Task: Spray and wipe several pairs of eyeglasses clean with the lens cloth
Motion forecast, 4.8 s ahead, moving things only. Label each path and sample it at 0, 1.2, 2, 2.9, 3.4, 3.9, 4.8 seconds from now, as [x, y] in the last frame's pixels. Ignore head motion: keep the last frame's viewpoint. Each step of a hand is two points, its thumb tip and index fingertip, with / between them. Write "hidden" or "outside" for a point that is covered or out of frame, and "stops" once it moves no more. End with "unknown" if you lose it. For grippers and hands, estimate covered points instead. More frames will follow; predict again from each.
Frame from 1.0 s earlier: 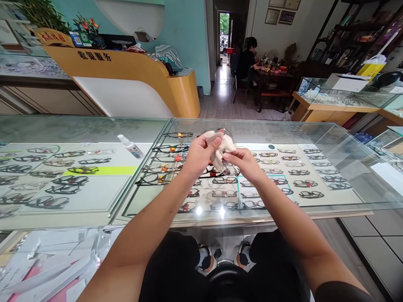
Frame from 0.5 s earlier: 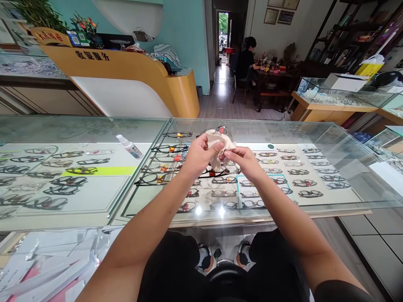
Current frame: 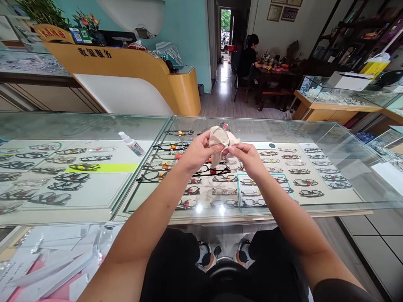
clear-framed eyeglasses: [225, 148] [232, 144] [224, 151] [218, 139] [228, 142] stops
beige lens cloth: [220, 144] [216, 137] [187, 161] [215, 158] [225, 161] stops
left hand: [226, 145]/[223, 139] [209, 122]/[216, 130] [201, 138]/[201, 149] [221, 156]/[218, 154] [234, 160]/[224, 158] [233, 150]/[228, 152] [228, 143]/[225, 153]
right hand: [227, 148]/[224, 154] [237, 139]/[231, 145] [230, 158]/[216, 156] [233, 144]/[229, 141] [230, 145]/[224, 144] [230, 143]/[226, 146] [234, 143]/[228, 142]

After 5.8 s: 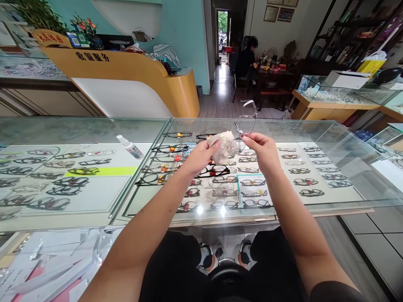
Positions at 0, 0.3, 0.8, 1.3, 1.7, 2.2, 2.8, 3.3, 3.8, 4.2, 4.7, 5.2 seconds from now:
clear-framed eyeglasses: [241, 134] [236, 139] stops
beige lens cloth: [223, 147] [225, 156] [226, 159] [226, 161] [226, 161] [225, 162] [226, 162] [226, 158] [227, 158] [227, 160] [228, 160] [225, 162]
left hand: [223, 141]/[226, 145] [231, 149]/[229, 158] [234, 153]/[229, 161] [237, 163]/[233, 156] [237, 160]/[235, 153] [237, 162]/[233, 153] [233, 146]/[231, 151] [223, 140]/[229, 143] [231, 145]/[233, 147] [237, 152]/[233, 150] [233, 149]/[234, 152] [236, 154]/[232, 152]
right hand: [241, 138]/[244, 138] [237, 141]/[238, 142] [234, 142]/[234, 146] [235, 142]/[232, 145] [237, 140]/[233, 143] [235, 141]/[231, 143] [225, 151]/[231, 147] [229, 147]/[228, 142] [230, 146]/[230, 144] [232, 141]/[231, 146] [236, 139]/[232, 145] [234, 142]/[231, 146]

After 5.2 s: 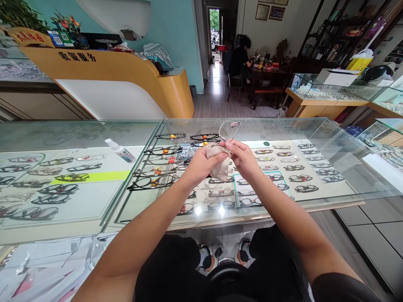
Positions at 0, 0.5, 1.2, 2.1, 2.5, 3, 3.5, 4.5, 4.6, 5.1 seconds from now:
clear-framed eyeglasses: [227, 139] [226, 139] [226, 140] [211, 158] [212, 159] [204, 165] [205, 164] [206, 166] [206, 166] [235, 134]
beige lens cloth: [219, 163] [218, 158] [219, 159] [194, 159] [193, 158] [193, 155] [194, 158] [198, 159] [200, 159] [207, 158]
left hand: [229, 154]/[225, 153] [222, 145]/[222, 152] [219, 142]/[222, 151] [201, 137]/[202, 143] [200, 135]/[201, 143] [197, 133]/[204, 144] [207, 150]/[208, 153] [212, 155]/[211, 153] [214, 153]/[212, 152] [219, 148]/[215, 151]
right hand: [226, 143]/[224, 147] [225, 143]/[221, 147] [226, 142]/[224, 144] [218, 159]/[208, 160] [219, 158]/[209, 160] [213, 167]/[203, 168] [216, 163]/[204, 166] [213, 163]/[204, 165] [214, 162]/[204, 165] [234, 142]/[228, 138]

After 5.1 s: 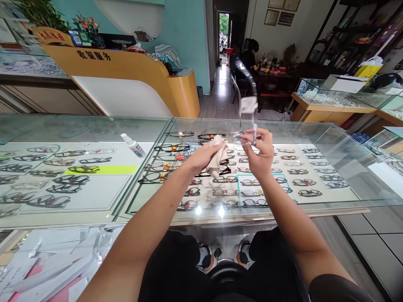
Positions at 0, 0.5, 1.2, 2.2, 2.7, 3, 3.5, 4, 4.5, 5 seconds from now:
clear-framed eyeglasses: [244, 134] [258, 120] [228, 143] [227, 134] [228, 135] [241, 93] [234, 42] [240, 46] [243, 52] [244, 44]
beige lens cloth: [217, 155] [250, 183] stops
left hand: [227, 148]/[223, 150] [253, 185]/[255, 167] [233, 151]/[220, 131] [223, 142]/[204, 127] [222, 143]/[201, 127] [236, 110]/[203, 77] [228, 67]/[177, 17] [230, 66]/[189, 31] [236, 68]/[194, 35] [231, 67]/[198, 29]
right hand: [243, 141]/[237, 138] [260, 130]/[256, 127] [238, 144]/[234, 143] [234, 144]/[251, 127] [233, 145]/[251, 128] [249, 113]/[281, 83] [247, 69]/[285, 32] [258, 70]/[289, 41] [261, 74]/[291, 43] [260, 70]/[296, 24]

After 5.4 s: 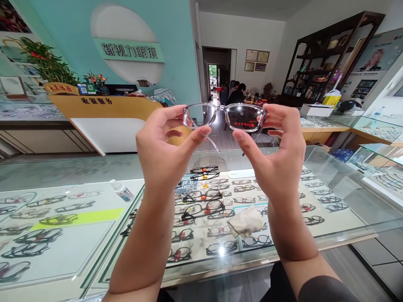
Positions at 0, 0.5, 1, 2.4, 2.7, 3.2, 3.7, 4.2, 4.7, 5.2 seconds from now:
clear-framed eyeglasses: [223, 116] [219, 115] [217, 120] [226, 112] [228, 115] [230, 120] [229, 116] [227, 119] [227, 113] [224, 113]
left hand: [215, 132]/[189, 109] [220, 131]/[181, 111] [226, 134]/[179, 113] [224, 136]/[186, 97] [230, 137]/[184, 99] [230, 138]/[189, 104] [229, 137]/[188, 105] [229, 137]/[190, 104] [221, 132]/[192, 102] [218, 132]/[194, 104]
right hand: [237, 133]/[258, 110] [240, 130]/[249, 106] [241, 132]/[239, 110] [244, 130]/[261, 96] [242, 132]/[259, 99] [240, 133]/[258, 99] [242, 131]/[257, 99] [239, 132]/[247, 112] [237, 128]/[257, 96] [233, 130]/[260, 87]

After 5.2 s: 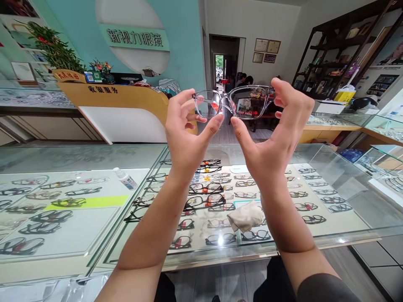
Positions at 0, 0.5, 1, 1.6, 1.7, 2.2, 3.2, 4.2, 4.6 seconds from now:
clear-framed eyeglasses: [229, 102] [231, 107] [232, 105] [235, 118] [235, 119] [226, 123] [217, 113] [182, 163] [180, 166]
left hand: [222, 123]/[197, 91] [227, 128]/[172, 83] [226, 126]/[186, 84] [232, 134]/[211, 91] [234, 137]/[214, 94] [233, 139]/[212, 93] [226, 118]/[222, 125] [175, 167]/[175, 162] [172, 171]/[173, 167]
right hand: [238, 121]/[271, 71] [275, 109]/[269, 83] [278, 110]/[265, 87] [247, 116]/[241, 116] [244, 119]/[238, 121] [234, 128]/[232, 133] [219, 131]/[217, 128] [254, 164]/[263, 168] [248, 167]/[257, 171]

